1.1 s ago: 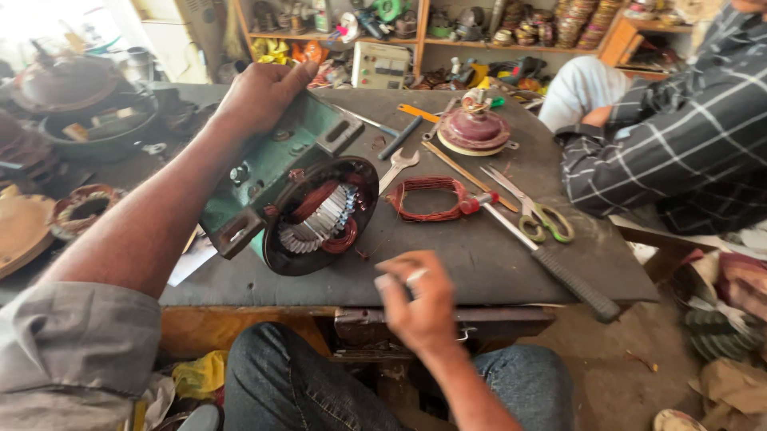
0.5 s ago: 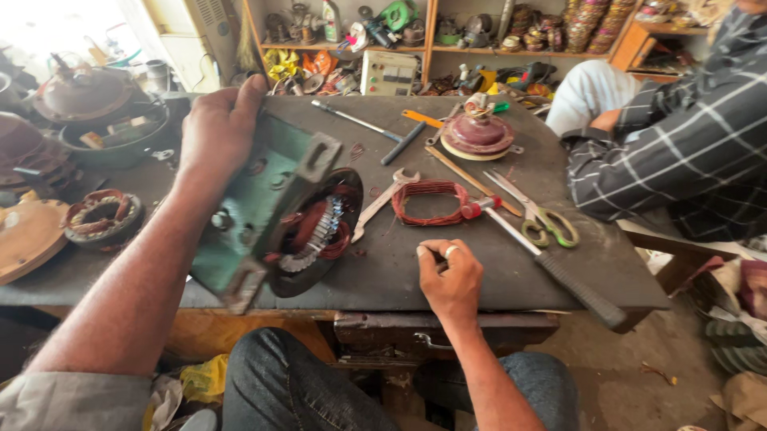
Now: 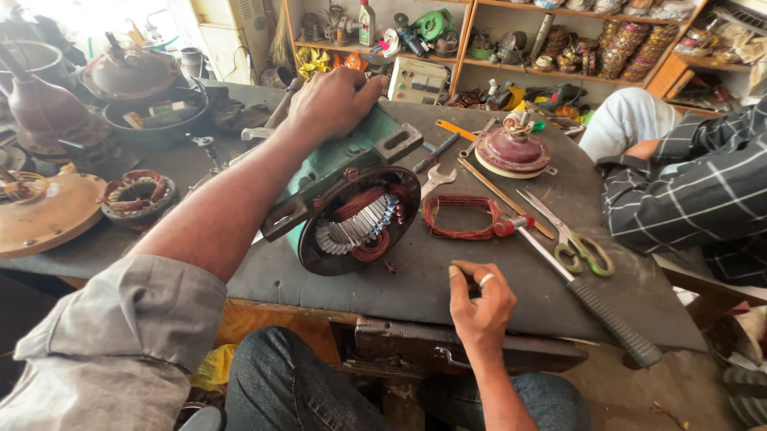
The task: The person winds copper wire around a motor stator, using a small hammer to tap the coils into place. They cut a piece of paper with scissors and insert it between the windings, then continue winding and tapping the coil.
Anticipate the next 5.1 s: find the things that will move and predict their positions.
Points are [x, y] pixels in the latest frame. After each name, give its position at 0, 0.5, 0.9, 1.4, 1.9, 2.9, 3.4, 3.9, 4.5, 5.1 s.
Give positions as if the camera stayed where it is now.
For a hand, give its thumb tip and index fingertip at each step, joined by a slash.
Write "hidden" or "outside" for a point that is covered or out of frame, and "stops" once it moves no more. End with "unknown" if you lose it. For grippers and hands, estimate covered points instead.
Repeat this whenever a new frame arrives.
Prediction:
green motor stator housing: [345, 192] [317, 197] [320, 207] [335, 199] [333, 194] [333, 191] [331, 183] stops
loose copper wire coil: [461, 217] [461, 217] [461, 217] [461, 217] [461, 217] [461, 217] [461, 217] [464, 217] [505, 191] [454, 304]
left hand: [383, 81]/[362, 98] [349, 75]/[335, 106] [339, 81]/[321, 109] [383, 88]/[356, 114] [388, 93]/[361, 115] [394, 89]/[359, 111] [243, 67]/[266, 66] [211, 220]/[199, 224] [297, 320]/[288, 317] [423, 264]/[435, 271]
right hand: [455, 268]/[456, 265] [451, 241]/[451, 232] [411, 226]/[405, 203] [417, 216]/[409, 199] [414, 207]/[403, 200] [409, 203]/[404, 189] [447, 160]/[448, 151] [471, 211]/[467, 198] [539, 175]/[545, 165] [478, 316]/[488, 321]

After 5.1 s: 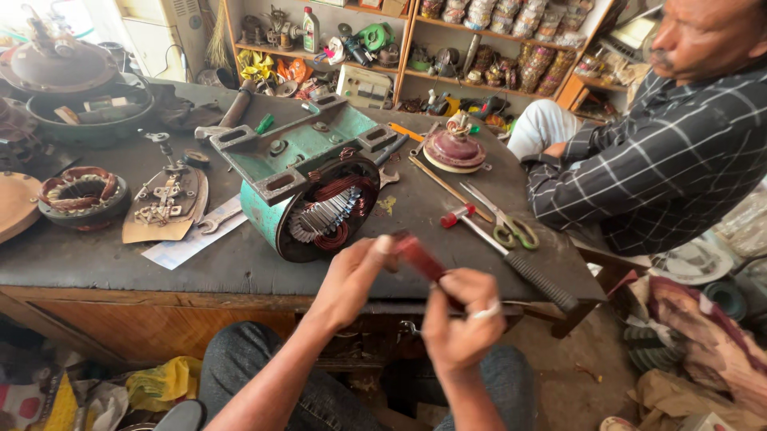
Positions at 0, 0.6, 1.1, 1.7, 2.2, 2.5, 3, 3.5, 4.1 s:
loose copper wire coil: [422, 263] [328, 270] [375, 235] [332, 264] [348, 248] [340, 250] [360, 259] [361, 256] [378, 271]
left hand: [389, 242]/[397, 250] [310, 266]/[314, 258] [343, 217]/[353, 217] [283, 245]/[303, 255] [311, 233]/[325, 237] [273, 224]/[298, 253] [296, 228]/[317, 258] [303, 225]/[321, 255] [333, 225]/[336, 253]
right hand: [437, 281]/[446, 282] [347, 310]/[376, 259] [399, 260]/[401, 241] [349, 258]/[348, 249] [368, 302]/[395, 231] [407, 303]/[405, 268] [397, 296]/[405, 292] [404, 306]/[442, 254] [370, 335]/[394, 265]

